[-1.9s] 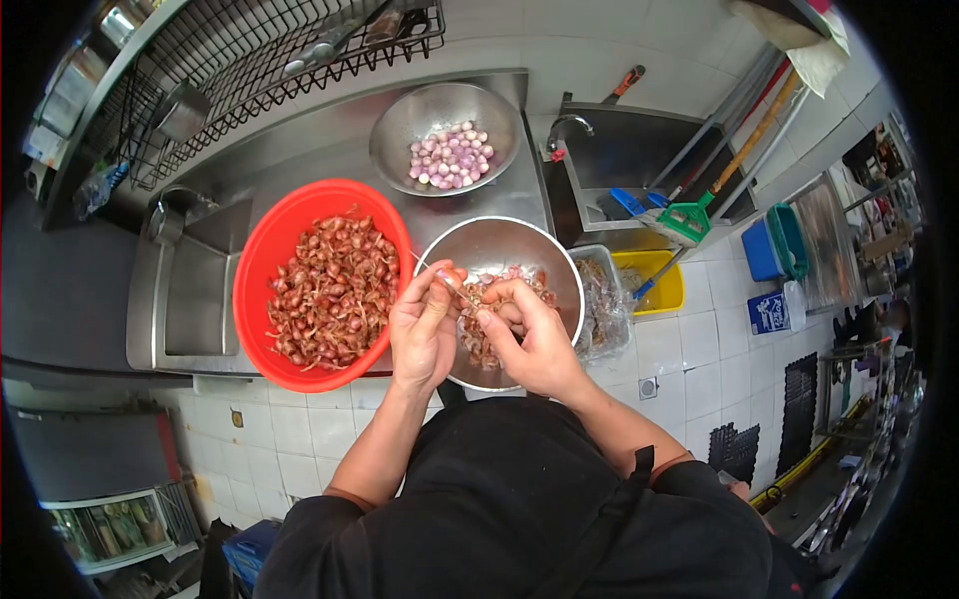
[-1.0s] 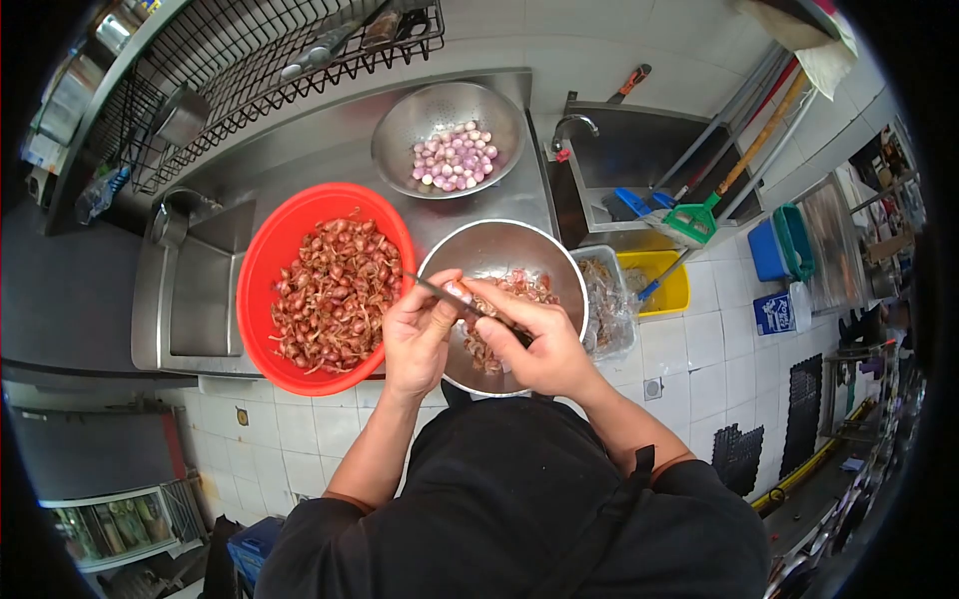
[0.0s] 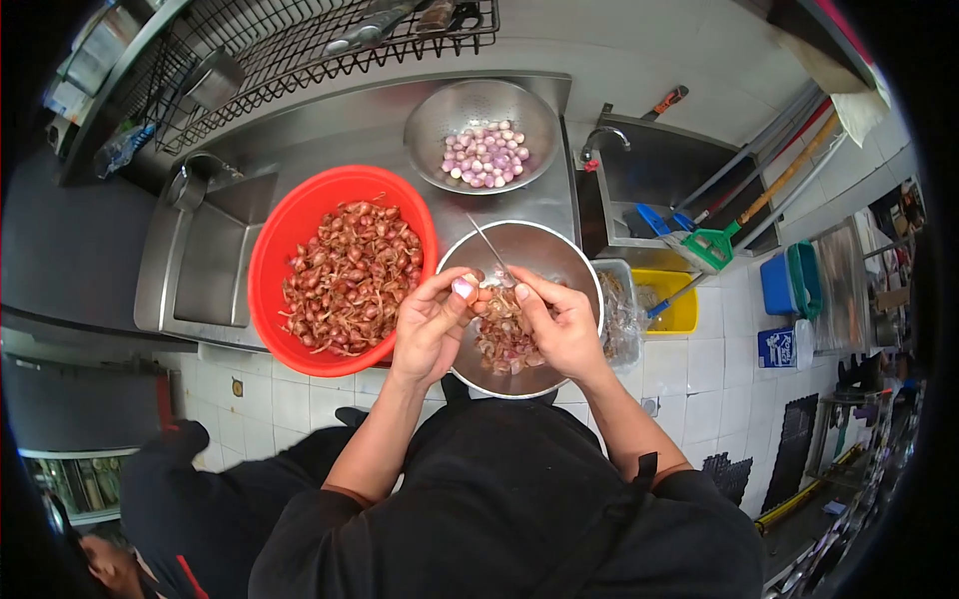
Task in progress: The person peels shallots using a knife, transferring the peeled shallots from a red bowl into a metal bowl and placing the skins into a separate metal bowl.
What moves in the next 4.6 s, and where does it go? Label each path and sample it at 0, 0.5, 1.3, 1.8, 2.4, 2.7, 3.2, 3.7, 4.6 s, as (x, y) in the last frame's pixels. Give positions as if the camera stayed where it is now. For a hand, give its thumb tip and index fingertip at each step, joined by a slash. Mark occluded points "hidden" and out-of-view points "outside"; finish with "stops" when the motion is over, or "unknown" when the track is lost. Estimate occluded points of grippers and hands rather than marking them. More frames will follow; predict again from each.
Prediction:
small kitchen knife: (502, 265) (481, 289) (466, 289) (462, 286) (508, 300) (494, 299) (467, 298) (494, 293) (489, 298)
shallot: (465, 286) (455, 297) (444, 312) (445, 308) (425, 304) (447, 312) (447, 312) (456, 296) (480, 302)
left hand: (460, 293)/(466, 264) (446, 304)/(446, 276) (425, 317)/(431, 292) (433, 314)/(435, 291) (414, 309)/(417, 287) (442, 317)/(437, 294) (435, 315)/(438, 288) (444, 302)/(451, 272) (475, 305)/(475, 281)
right hand: (522, 288)/(512, 264) (499, 307)/(486, 281) (476, 304)/(463, 287) (473, 303)/(462, 285) (518, 310)/(523, 314) (479, 339)/(470, 303) (483, 316)/(469, 293) (508, 313)/(506, 285) (502, 319)/(494, 287)

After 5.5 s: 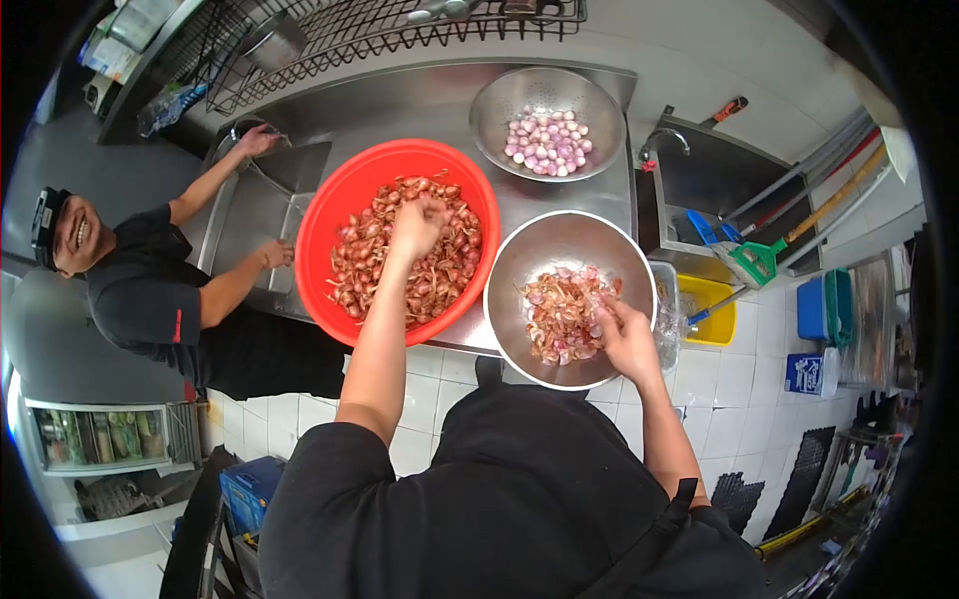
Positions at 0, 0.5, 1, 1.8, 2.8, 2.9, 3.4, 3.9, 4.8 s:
small kitchen knife: hidden hidden (555, 285) (575, 285) (559, 280) (560, 280) (574, 269) (593, 274) (563, 294)
shallot: hidden (453, 225) (541, 286) (557, 286) (550, 285) (550, 284) (559, 277) (542, 269) (555, 277)
left hand: (447, 211)/(443, 206) (456, 223)/(459, 210) (538, 280)/(540, 263) (547, 286)/(556, 260) (554, 288)/(550, 262) (554, 287)/(548, 261) (547, 279)/(548, 249) (529, 265)/(544, 242) (546, 280)/(554, 260)
right hand: (604, 303)/(603, 294) (574, 301)/(569, 281) (566, 305)/(569, 259) (591, 294)/(569, 280) (576, 310)/(580, 271) (575, 311)/(578, 269) (590, 294)/(572, 271) (613, 283)/(599, 275) (578, 316)/(576, 272)

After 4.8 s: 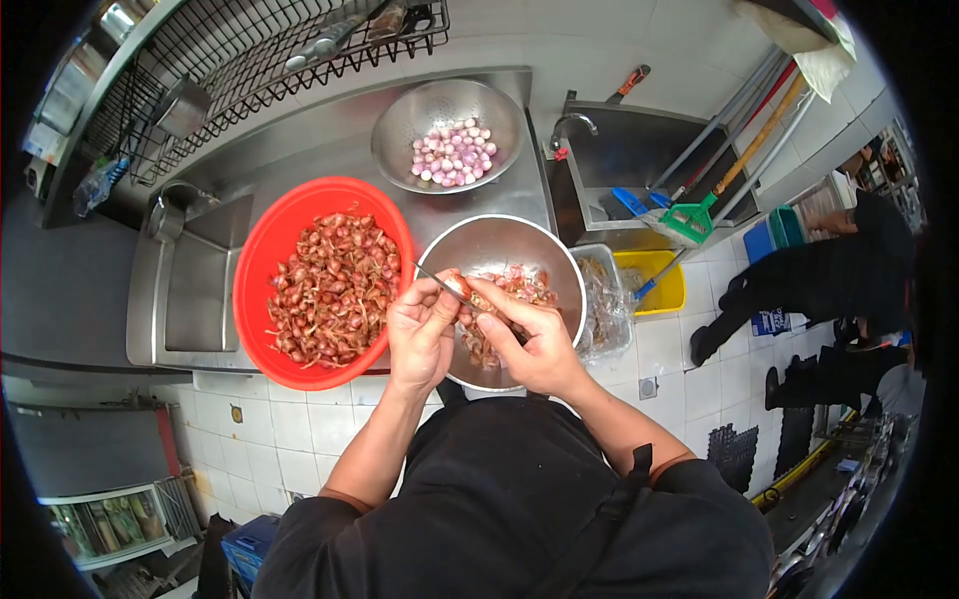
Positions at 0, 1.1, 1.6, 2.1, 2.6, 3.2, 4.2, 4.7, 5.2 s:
small kitchen knife: (465, 301) (471, 280) (463, 300) (484, 266) (456, 303) (482, 276) (507, 292) (524, 304) (509, 301)
shallot: (456, 286) (457, 296) (450, 298) (444, 293) (449, 298) (448, 296) (431, 254) hidden hidden
left hand: (447, 291)/(452, 270) (450, 305)/(451, 279) (449, 301)/(446, 274) (442, 297)/(443, 264) (450, 302)/(442, 274) (436, 295)/(447, 269) (427, 252)/(422, 240) (372, 237)/(373, 233) (350, 313)/(352, 303)
right hand: (484, 318)/(474, 276) (495, 301)/(481, 276) (484, 314)/(470, 283) (501, 289)/(491, 262) (481, 322)/(469, 282) (497, 302)/(483, 278) (516, 299)/(514, 306) (512, 319)/(518, 311) (502, 322)/(511, 316)

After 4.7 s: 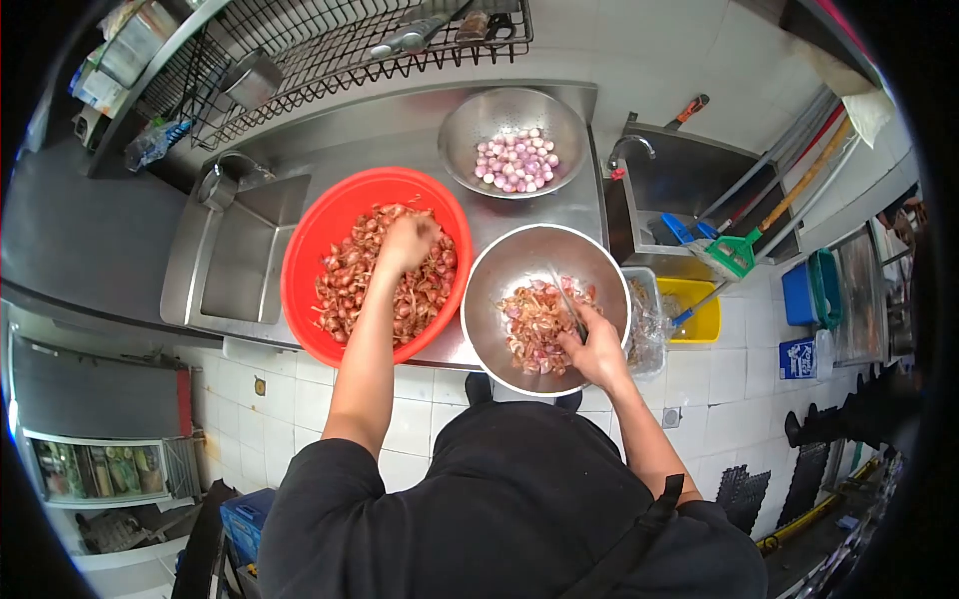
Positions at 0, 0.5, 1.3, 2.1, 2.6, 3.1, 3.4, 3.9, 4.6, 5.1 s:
small kitchen knife: (574, 313) (560, 309) (533, 297) (563, 283) (533, 280) (551, 269) (554, 266) (538, 295) (530, 285) (532, 286)
shallot: hidden hidden (524, 292) (510, 273) (527, 290) (536, 281) (523, 281) (503, 279) (515, 291) (514, 285)
left hand: (432, 230)/(433, 227) (399, 302)/(403, 292) (522, 298)/(522, 276) (495, 274)/(501, 249) (524, 285)/(515, 276) (521, 284)/(530, 265) (514, 282)/(524, 264) (498, 281)/(509, 260) stops
right hand: (561, 326)/(567, 319) (551, 327)/(559, 323) (548, 318)/(544, 276) (570, 298)/(564, 292) (546, 306)/(548, 272) (566, 286)/(547, 275) (567, 284)/(553, 271) (551, 314)/(548, 292) (550, 306)/(531, 283) (552, 307)/(540, 279)

